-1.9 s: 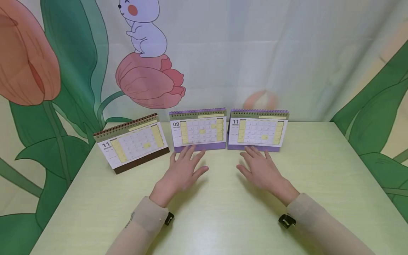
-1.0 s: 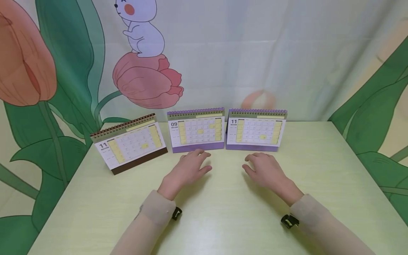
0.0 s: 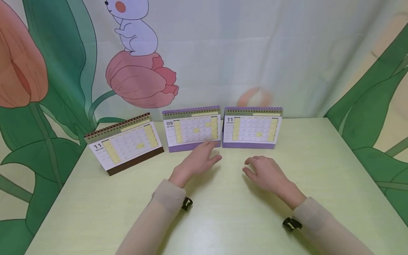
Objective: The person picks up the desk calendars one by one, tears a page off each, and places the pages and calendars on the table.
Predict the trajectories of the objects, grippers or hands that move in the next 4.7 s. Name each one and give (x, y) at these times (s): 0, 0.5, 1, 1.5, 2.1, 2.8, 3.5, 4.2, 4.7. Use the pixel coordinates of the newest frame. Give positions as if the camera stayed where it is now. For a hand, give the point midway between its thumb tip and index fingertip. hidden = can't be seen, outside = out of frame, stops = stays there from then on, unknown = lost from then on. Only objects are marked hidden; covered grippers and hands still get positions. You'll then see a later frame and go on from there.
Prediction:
left hand: (214, 147) (218, 142) (219, 140) (223, 145) (224, 147) (224, 146) (225, 146) (227, 145) (227, 143)

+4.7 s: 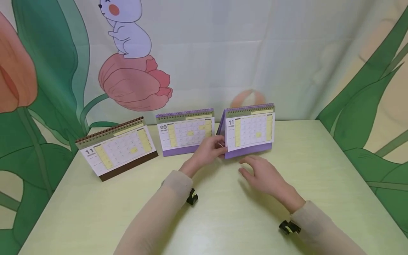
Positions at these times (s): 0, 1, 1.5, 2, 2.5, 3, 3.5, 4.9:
purple desk calendar: (249, 131) (246, 138) (242, 142) (238, 142) (237, 142) (237, 145) (236, 148) (230, 150)
yellow and white calendar pages: (250, 130) (246, 136) (242, 140) (237, 137) (236, 138) (238, 135) (237, 134) (285, 110)
left hand: (222, 146) (215, 150) (210, 152) (206, 153) (205, 154) (205, 157) (204, 159) (199, 160)
right hand: (231, 161) (225, 148) (220, 149) (221, 146) (220, 147) (226, 143) (236, 141) (282, 108)

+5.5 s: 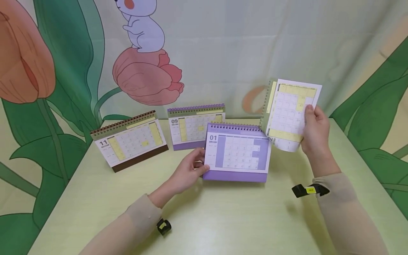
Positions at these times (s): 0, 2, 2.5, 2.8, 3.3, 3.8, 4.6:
purple desk calendar: (237, 152) (222, 150) (227, 153) stops
yellow and white calendar pages: (291, 114) hidden (328, 119) (327, 122) (326, 127) (323, 128) (311, 128)
left hand: (205, 158) (191, 162) (195, 162) stops

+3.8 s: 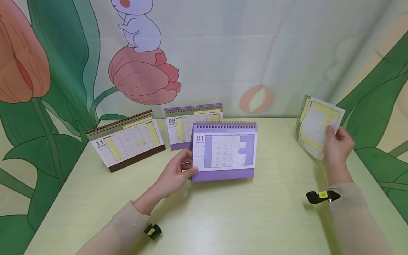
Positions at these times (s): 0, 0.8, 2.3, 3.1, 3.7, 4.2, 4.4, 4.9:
purple desk calendar: (224, 151) (223, 151) (225, 151) (225, 152) (226, 152) (232, 152) (233, 150) (240, 147)
yellow and white calendar pages: (319, 127) (308, 127) (305, 138) (311, 140) (312, 142) stops
left hand: (194, 161) (193, 161) (194, 161) (194, 161) (195, 161) (198, 160) (200, 158) (206, 155)
right hand: (310, 124) (305, 129) (291, 144) (290, 147) (289, 150) (282, 149) (281, 150) (279, 152)

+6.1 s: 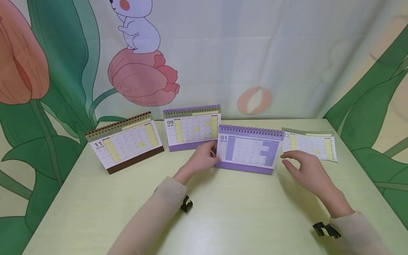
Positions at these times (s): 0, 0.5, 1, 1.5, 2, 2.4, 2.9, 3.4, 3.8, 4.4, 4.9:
purple desk calendar: (249, 149) (253, 144) (257, 139) (257, 132) stops
left hand: (214, 153) (218, 147) (222, 141) (223, 138) (223, 135) (223, 137) (221, 144) (214, 154) (205, 158) (182, 146) (172, 138)
right hand: (269, 156) (268, 157) (266, 158) (265, 158) (265, 160) (264, 162) (263, 163) (262, 164) (261, 165) (258, 165) (255, 166)

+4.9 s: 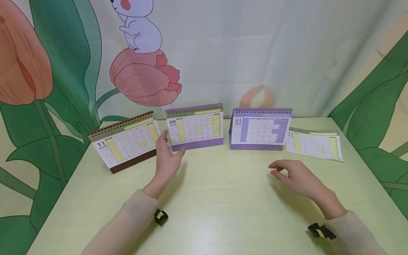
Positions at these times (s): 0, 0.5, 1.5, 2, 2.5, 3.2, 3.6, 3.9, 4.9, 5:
purple desk calendar with yellow page: (195, 127) (196, 127) (196, 128) (195, 126) (197, 124) (194, 126) (196, 129) (200, 131) (215, 143) (215, 144)
left hand: (175, 138) (175, 138) (175, 143) (178, 143) (181, 141) (179, 142) (178, 145) (177, 147) (189, 157) (189, 158)
right hand: (259, 165) (258, 165) (249, 171) (245, 173) (239, 174) (233, 173) (233, 171) (231, 166) (215, 153) (213, 153)

